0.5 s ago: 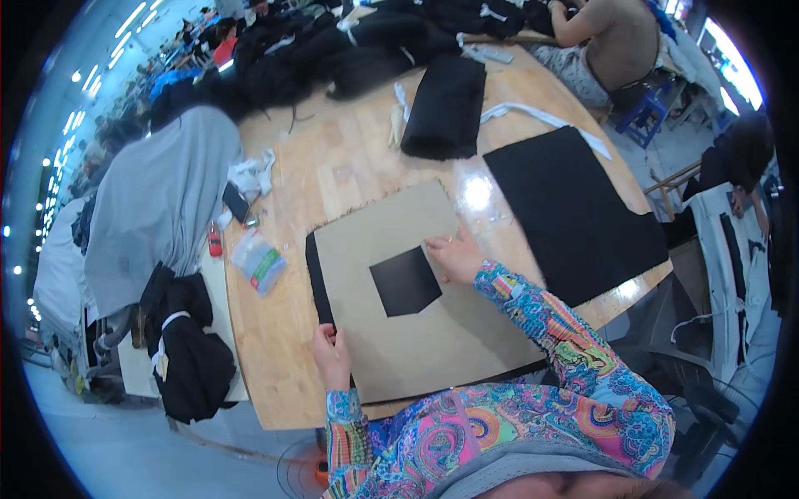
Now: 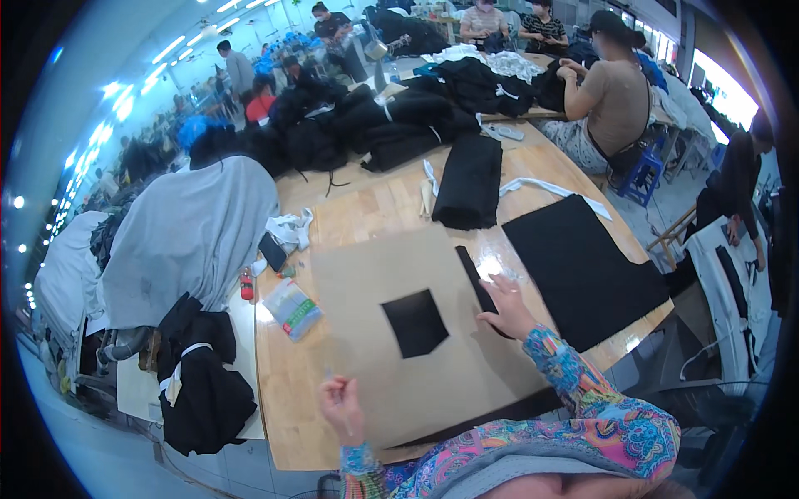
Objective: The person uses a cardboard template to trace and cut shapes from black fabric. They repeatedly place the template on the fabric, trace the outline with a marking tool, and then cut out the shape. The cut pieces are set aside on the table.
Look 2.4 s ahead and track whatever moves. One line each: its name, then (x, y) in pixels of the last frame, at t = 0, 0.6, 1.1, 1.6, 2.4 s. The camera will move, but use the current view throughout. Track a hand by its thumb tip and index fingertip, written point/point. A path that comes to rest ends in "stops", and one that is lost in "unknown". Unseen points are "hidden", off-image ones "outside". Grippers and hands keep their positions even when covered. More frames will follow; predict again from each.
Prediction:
cardboard template with pocket cutout: (418, 331) (278, 342) stops
black fabric panel: (422, 329) (422, 329) (422, 329) (435, 350) (527, 312)
thin blue marking pen: (331, 379) (240, 409) (412, 431) (399, 409) (395, 259)
left hand: (349, 384)/(335, 388) (253, 402)/(251, 401) (418, 442)/(419, 439) (414, 426)/(407, 421) (428, 269)/(414, 276)
right hand: (480, 317)/(484, 285) (496, 423)/(485, 399) (494, 427)/(479, 400) (493, 419)/(481, 397) (638, 231)/(638, 229)

